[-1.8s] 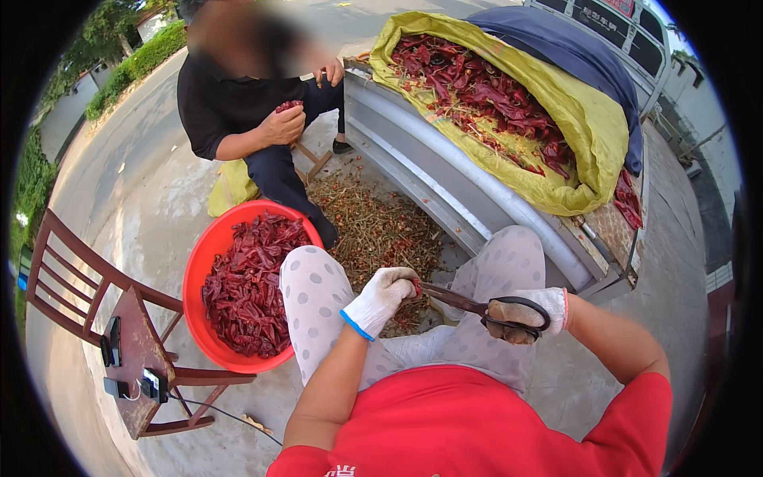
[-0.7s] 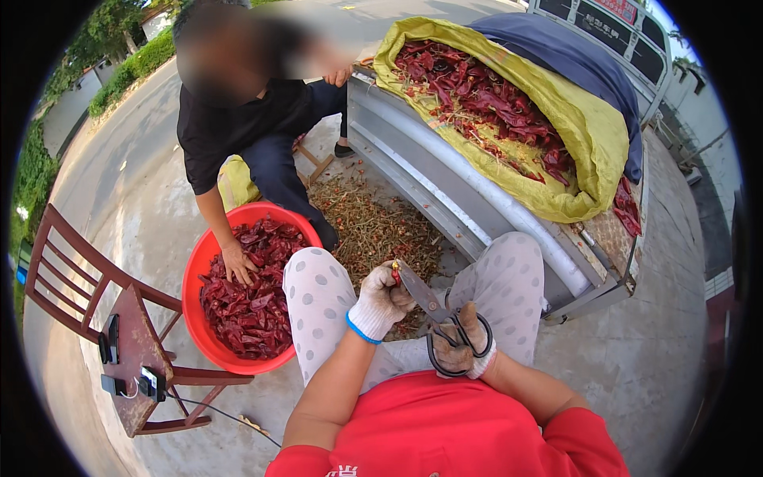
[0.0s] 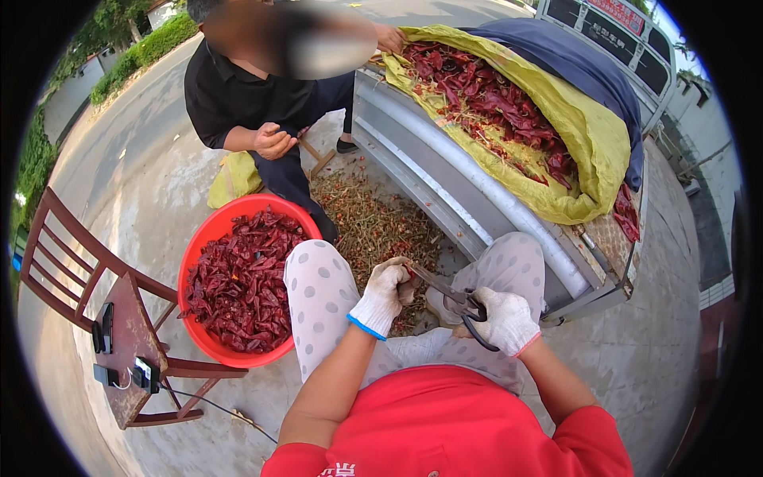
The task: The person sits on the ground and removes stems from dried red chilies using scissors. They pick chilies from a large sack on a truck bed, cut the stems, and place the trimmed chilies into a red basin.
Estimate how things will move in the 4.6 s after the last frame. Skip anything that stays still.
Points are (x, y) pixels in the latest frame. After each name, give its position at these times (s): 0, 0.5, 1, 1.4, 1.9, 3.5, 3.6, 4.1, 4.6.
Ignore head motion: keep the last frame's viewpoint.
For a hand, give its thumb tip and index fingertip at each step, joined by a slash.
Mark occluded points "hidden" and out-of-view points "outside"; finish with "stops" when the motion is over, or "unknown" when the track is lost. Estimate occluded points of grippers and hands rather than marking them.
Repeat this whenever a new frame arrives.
black-handled metal scissors: (459, 302) (450, 285) (502, 281) (603, 256) (615, 250) stops
yellow woven sack of chilies: (513, 119) (513, 119) (513, 119) (513, 119) (513, 119) (500, 142) (503, 137) (512, 128) (514, 116)
bunch of dried red chilies: (409, 273) (409, 278) (430, 271) (390, 237) (396, 223) (430, 262) (437, 253) (441, 235) (430, 228)
left hand: (403, 275)/(405, 267) (408, 278)/(417, 260) (424, 279)/(430, 272) (391, 253)/(396, 231) (408, 236)/(405, 226) (434, 274)/(431, 271) (445, 262)/(441, 260) (451, 245)/(448, 241) (440, 237)/(439, 234)
right hand: (460, 325)/(477, 305) (451, 320)/(475, 283) (498, 300)/(520, 292) (608, 272)/(619, 268) (528, 160)/(520, 155) (523, 121)/(523, 120) (521, 126)/(520, 123) (525, 128)/(525, 122) (560, 85)/(557, 88)

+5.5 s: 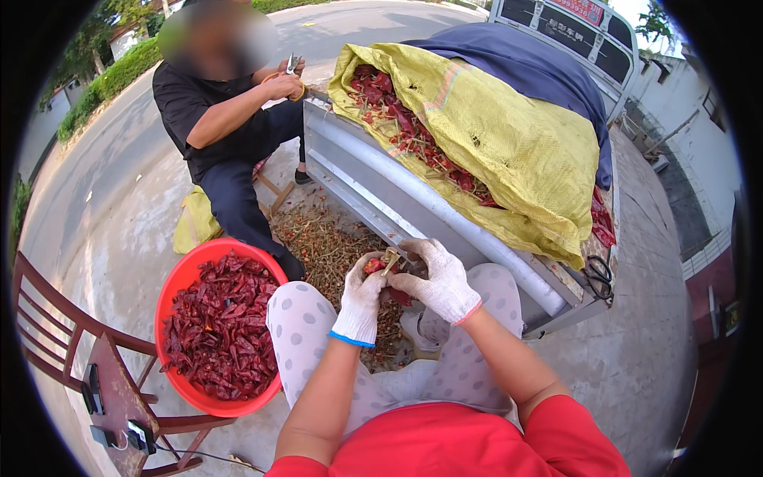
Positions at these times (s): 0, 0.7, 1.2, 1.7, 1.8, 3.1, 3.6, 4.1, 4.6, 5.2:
bunch of dried red chilies: (376, 267) (392, 290) (398, 298) (398, 317) (397, 318) (412, 312) (389, 301) (382, 295) (384, 291) (392, 296)
left hand: (385, 275)/(385, 257) (408, 289)/(411, 282) (409, 299)/(409, 298) (400, 307)/(418, 310) (402, 309)/(420, 310) (419, 324)/(420, 315) (406, 306)/(406, 298) (398, 300)/(397, 289) (397, 295)/(397, 290) (405, 305)/(397, 282)
right hand: (395, 279)/(402, 257) (405, 270)/(402, 271) (410, 262)/(407, 272) (417, 301)/(407, 290) (418, 302)/(410, 293) (427, 278)/(422, 290) (441, 241)/(442, 238) (590, 159)/(586, 164) (489, 171)/(498, 151) (412, 276)/(410, 269)

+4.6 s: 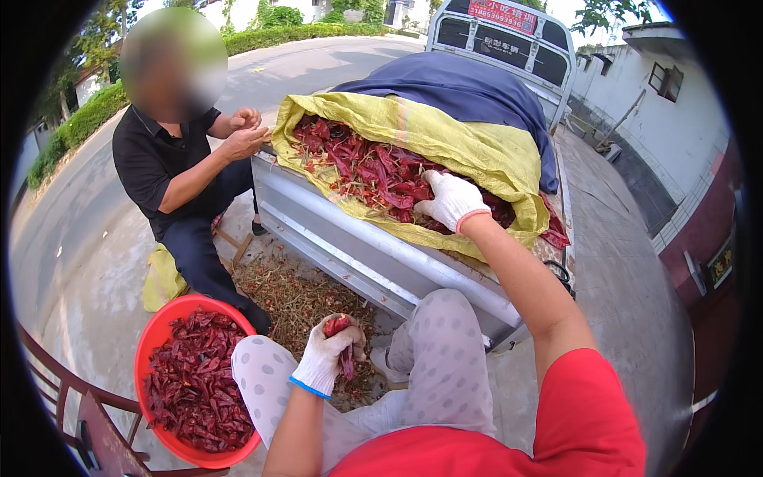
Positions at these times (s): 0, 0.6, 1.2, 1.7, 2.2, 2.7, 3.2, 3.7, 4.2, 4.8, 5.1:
bunch of dried red chilies: (340, 333) (349, 336) (328, 327) (332, 329) (334, 335) (339, 329) (331, 333) (316, 325) stops
left hand: (352, 335)/(352, 330) (362, 343)/(351, 323) (345, 335)/(341, 311) (349, 340)/(344, 314) (356, 345)/(353, 324) (354, 343)/(350, 323) (345, 345)/(343, 328) (329, 336)/(331, 318) (325, 329)/(328, 305) (319, 323)/(318, 309) (326, 331)/(324, 304)
right hand: (424, 202)/(431, 181) (359, 315)/(359, 309) (391, 227)/(393, 210) (352, 335)/(342, 312) (352, 339)/(348, 329) (354, 307)/(349, 317) (369, 287)/(364, 278) (422, 188)/(424, 184) (403, 230)/(405, 228) (409, 199)/(414, 189) (431, 167)/(433, 163)

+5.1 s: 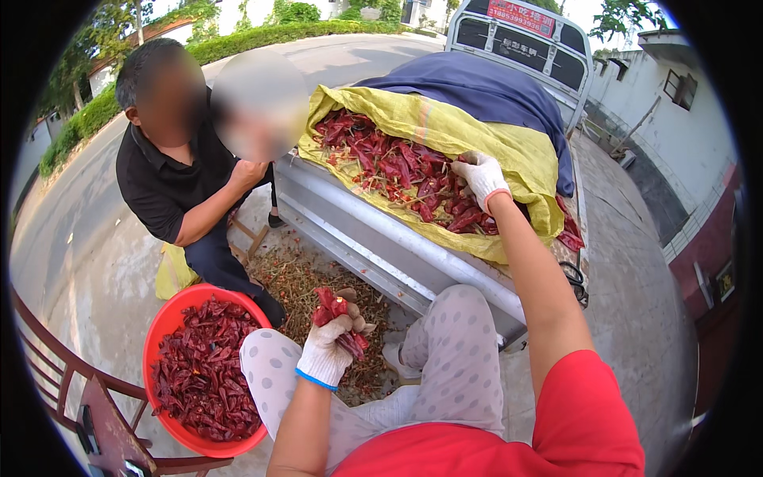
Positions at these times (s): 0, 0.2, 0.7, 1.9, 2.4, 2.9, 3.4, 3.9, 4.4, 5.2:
bunch of dried red chilies: (335, 314) (332, 316) (331, 317) (334, 320) (262, 317) hidden hidden hidden hidden hidden
small bunch of dried red chilies: hidden hidden hidden hidden hidden hidden (383, 291) (380, 311) (383, 324) (391, 333)
left hand: (345, 322)/(343, 295) (342, 322)/(339, 300) (348, 324)/(344, 301) (348, 331)/(335, 303) (261, 318)/(256, 303) (196, 366)/(175, 365) (375, 313)/(359, 275) (374, 321)/(379, 303) (376, 333)/(375, 314) (397, 349)/(406, 325)
right hand: (453, 165)/(454, 160) (443, 190)/(439, 183) (361, 312)/(360, 307) (364, 294)/(364, 305) (430, 208)/(420, 200) (446, 190)/(439, 177) (392, 287)/(379, 276) (391, 316)/(374, 299) (385, 338)/(378, 317) (473, 218)/(462, 209)

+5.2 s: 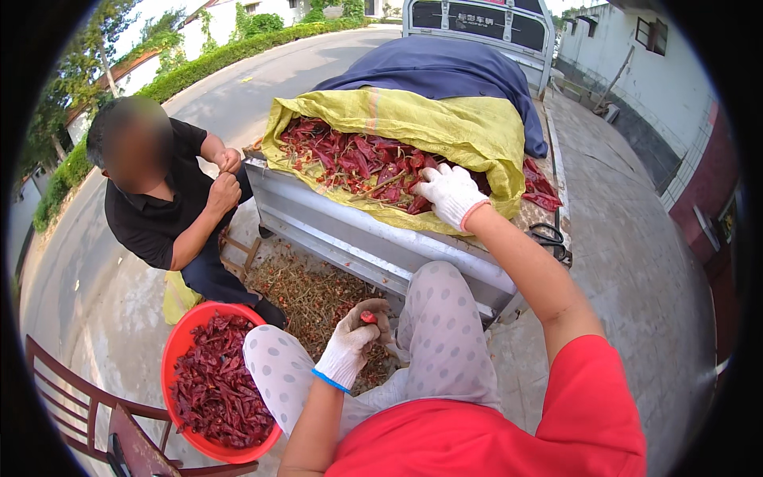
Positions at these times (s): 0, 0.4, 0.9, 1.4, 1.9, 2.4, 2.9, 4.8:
small bunch of dried red chilies: (368, 317) (348, 314) (366, 316) (369, 321) (362, 319) (365, 328) (350, 329) (370, 320)
left hand: (376, 332)/(383, 309) (357, 316)/(359, 307) (364, 318)/(361, 297) (376, 325)/(378, 299) (369, 330)/(369, 313) (363, 322)/(367, 315) (359, 329)/(353, 319) (367, 317)/(366, 319)
right hand: (435, 195)/(424, 189) (436, 180)/(434, 171) (361, 298)/(365, 299) (376, 312)/(368, 306) (373, 303)/(368, 305) (368, 311)/(363, 314) (356, 310)/(351, 312) (388, 312)/(383, 308)

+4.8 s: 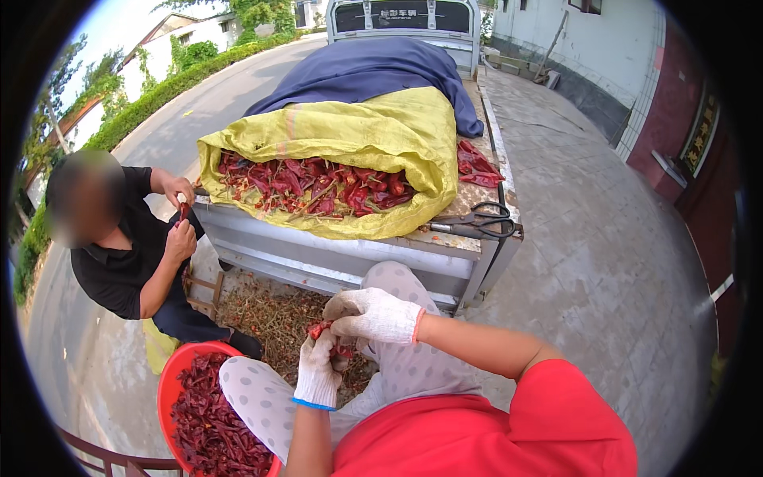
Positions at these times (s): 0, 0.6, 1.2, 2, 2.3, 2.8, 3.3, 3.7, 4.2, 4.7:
black-handled metal scissors: (475, 222) (479, 220) (400, 356) (382, 359) (376, 361) (374, 355) (361, 363) (374, 339) (358, 345) (364, 351)
small bunch of dried red chilies: (327, 335) (310, 339) (315, 345) (326, 356) (319, 355) (305, 358) (295, 360) (296, 359) (301, 365) (305, 366)
left hand: (325, 332)/(325, 334) (320, 340)/(317, 328) (323, 353)/(325, 339) (332, 364)/(333, 351) (326, 363)/(327, 353) (316, 372)/(316, 363) (309, 371)/(306, 361) (308, 368)/(304, 358) (317, 369)/(313, 359) (324, 374)/(318, 361)
right hand: (337, 325)/(334, 322) (512, 220)/(506, 210) (422, 381)/(429, 377) (401, 329)/(435, 376) (388, 339)/(416, 383) (393, 325)/(421, 359) (388, 361)/(399, 382) (393, 375)/(394, 334) (385, 372)/(380, 327) (386, 375)/(391, 339)

